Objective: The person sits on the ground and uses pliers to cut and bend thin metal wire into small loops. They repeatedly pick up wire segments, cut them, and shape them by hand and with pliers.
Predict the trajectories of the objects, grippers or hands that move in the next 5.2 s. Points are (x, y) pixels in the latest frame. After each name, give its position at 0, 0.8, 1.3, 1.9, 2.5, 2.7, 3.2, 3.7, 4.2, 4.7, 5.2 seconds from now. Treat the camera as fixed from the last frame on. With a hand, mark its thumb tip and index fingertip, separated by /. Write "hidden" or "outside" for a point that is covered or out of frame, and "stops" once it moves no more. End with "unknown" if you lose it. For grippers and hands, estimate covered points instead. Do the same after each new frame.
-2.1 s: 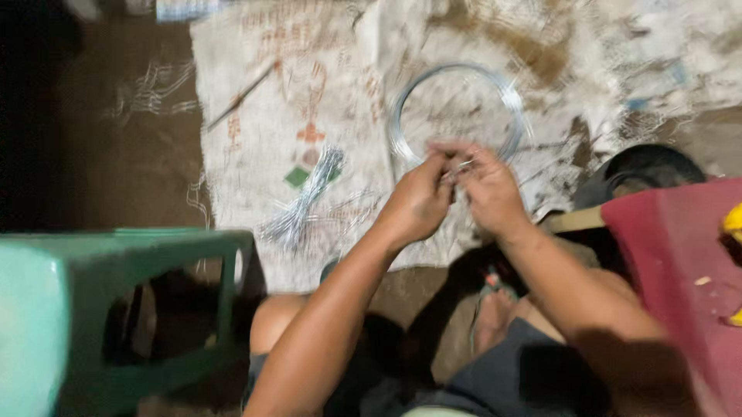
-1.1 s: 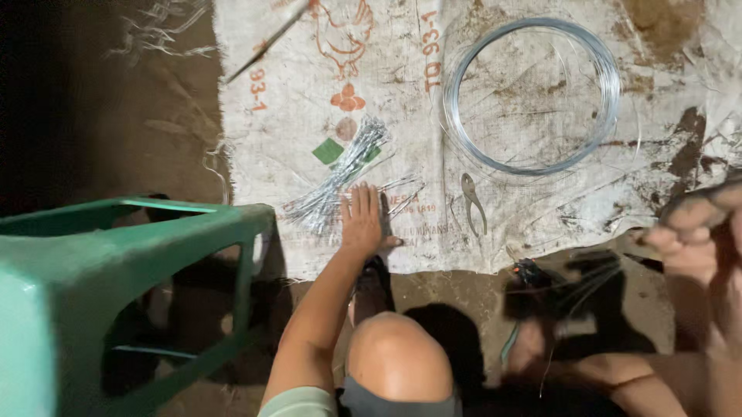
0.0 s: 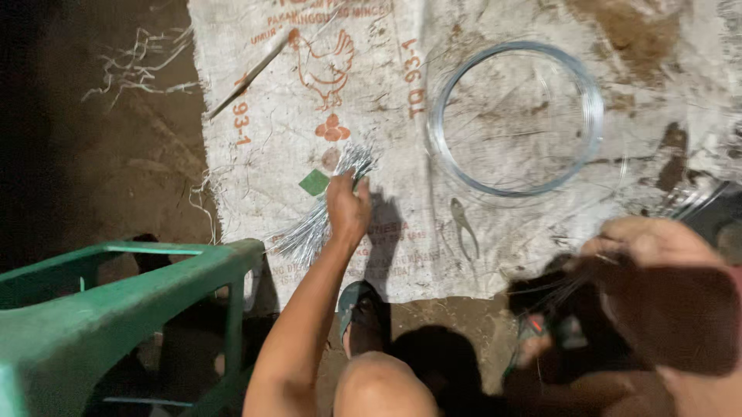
small bunch of thin wire strands: (620, 253) (619, 272) (501, 302) (458, 277) (382, 270) (374, 282) (361, 293) (370, 314) (354, 315) (378, 297) (424, 332)
left hand: (368, 179)/(353, 163) (389, 327)/(385, 295) (475, 293)/(477, 253) (447, 241)/(455, 234) (284, 167)/(293, 168) (226, 167)/(243, 152) (158, 183)/(179, 171) (188, 194)/(208, 183) (191, 200)/(204, 195) (277, 204)/(290, 203) (396, 223)/(402, 217)
right hand: (632, 245)/(609, 231) (616, 265)/(587, 255) (518, 287)/(514, 278) (470, 278)/(463, 280) (443, 325)/(442, 326) (444, 331)/(442, 330) (448, 339)/(447, 337) (436, 365)/(429, 362) (426, 362)/(418, 360) (503, 289)/(508, 234) (465, 316)/(438, 288)

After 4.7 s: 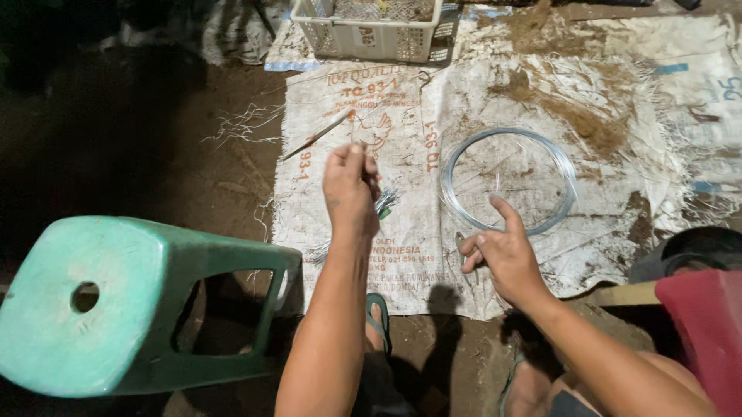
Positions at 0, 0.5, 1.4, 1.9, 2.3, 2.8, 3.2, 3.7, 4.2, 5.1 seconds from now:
small bunch of thin wire strands: (400, 214) (426, 253) (422, 246) (422, 249) (421, 250) (424, 258) (417, 255) (387, 246) (373, 244) (376, 246)
left hand: (357, 147)/(362, 151) (414, 175)/(417, 176) (404, 167)/(410, 168) (403, 167)/(409, 169) (398, 167)/(403, 168) (387, 161)/(391, 162) (374, 156)/(374, 162) (315, 149)/(318, 156) (293, 155)/(298, 163) (294, 172)/(303, 171)
right hand: (480, 237)/(484, 207) (453, 243)/(437, 230) (436, 269)/(427, 253) (437, 269)/(427, 253) (436, 270)/(425, 257) (435, 271)/(430, 277) (425, 275)/(423, 285) (430, 298)/(427, 306) (429, 299)/(430, 306) (436, 284)/(441, 293)

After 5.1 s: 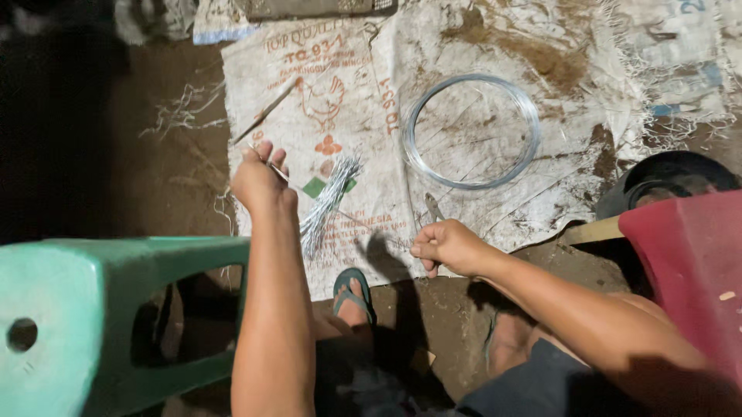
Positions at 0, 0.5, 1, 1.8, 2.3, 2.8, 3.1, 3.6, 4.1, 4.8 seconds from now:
small bunch of thin wire strands: (345, 215) (407, 216) (377, 209) (369, 205) (369, 204) (383, 205) (437, 173) (501, 138) (436, 173) (455, 180)
left hand: (244, 145)/(255, 143) (420, 227)/(433, 217) (423, 228)/(420, 225) (416, 217)/(417, 213) (415, 215)/(417, 212) (423, 216)/(424, 203) (371, 156)/(373, 147) (349, 147)/(337, 128) (431, 174)/(430, 167) (435, 192)/(442, 193)
right hand: (413, 247)/(419, 256) (437, 228)/(442, 235) (441, 223)/(443, 228) (450, 215)/(447, 211) (451, 213)/(449, 210) (453, 210)/(450, 206) (469, 178)/(465, 175) (512, 131)/(510, 129) (446, 174)/(442, 168) (483, 174)/(467, 170)

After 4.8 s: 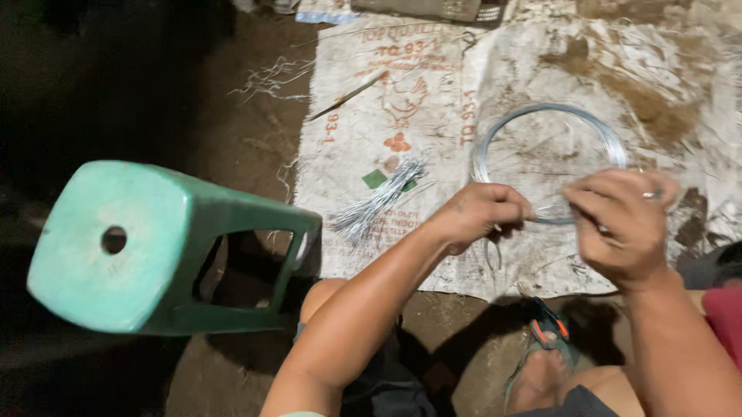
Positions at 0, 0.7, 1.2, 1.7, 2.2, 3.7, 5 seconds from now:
small bunch of thin wire strands: (548, 206) (542, 194) (510, 191) (506, 192) (518, 182) (515, 186) (517, 196)
left hand: (522, 214)/(528, 217) (534, 204)/(539, 203) (508, 162)/(511, 158) (475, 145)/(476, 140) (503, 166)/(509, 162) (508, 177)/(512, 168) (510, 193)/(509, 185)
right hand: (583, 208)/(569, 199) (551, 188)/(556, 180) (507, 222)/(504, 218) (529, 221)/(521, 205) (520, 207)/(524, 190) (513, 212)/(510, 204) (527, 204)/(522, 194)

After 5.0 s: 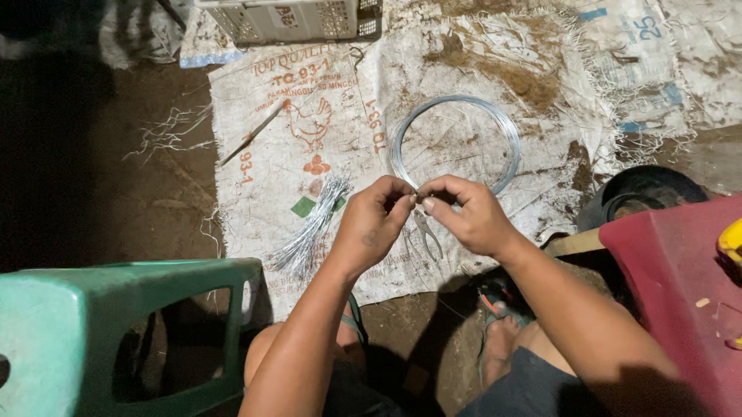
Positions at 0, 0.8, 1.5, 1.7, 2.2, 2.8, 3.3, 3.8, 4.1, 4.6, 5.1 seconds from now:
small bunch of thin wire strands: (417, 199) (420, 195) (424, 201) (423, 202) (422, 202) (421, 202) (423, 204) (431, 204) (431, 206) (425, 206) (431, 208)
left hand: (410, 199)/(408, 191) (419, 202)/(421, 202) (417, 192)/(420, 207) (416, 193)/(418, 205) (416, 196)/(420, 202) (416, 196)/(417, 211) (418, 200)/(420, 210) (430, 207)/(427, 205) (430, 205)/(427, 205) (419, 202)/(421, 213) (426, 221)/(429, 209)
right hand: (427, 205)/(421, 196) (432, 190)/(433, 196) (435, 193)/(432, 199) (432, 195)/(428, 199) (429, 196)/(428, 199) (427, 202)/(426, 205) (433, 206)/(429, 200) (443, 201)/(439, 213) (437, 206)/(434, 212) (434, 209)/(435, 199) (441, 209)/(439, 214)

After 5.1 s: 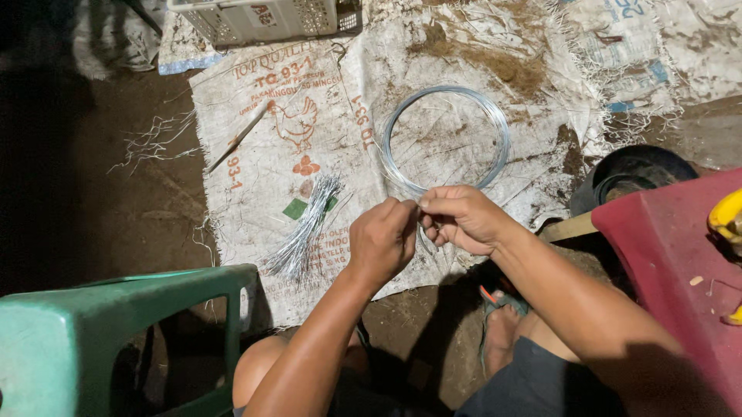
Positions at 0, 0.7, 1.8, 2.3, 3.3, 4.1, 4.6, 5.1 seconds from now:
small bunch of thin wire strands: (417, 205) (413, 211) (422, 206) (409, 200) (398, 203) (374, 221) (328, 223) (338, 222)
left hand: (413, 219)/(415, 207) (408, 205)/(406, 217) (419, 203)/(423, 212) (402, 186)/(409, 185) (387, 181)/(391, 188) (323, 156)/(324, 165) (219, 155)/(234, 166) (245, 157)/(256, 155)
right hand: (428, 205)/(427, 211) (423, 210)/(422, 205) (431, 205)/(433, 199) (411, 211)/(412, 194) (406, 208)/(406, 220) (392, 233)/(390, 238) (385, 256)/(384, 264) (385, 259)/(385, 267)

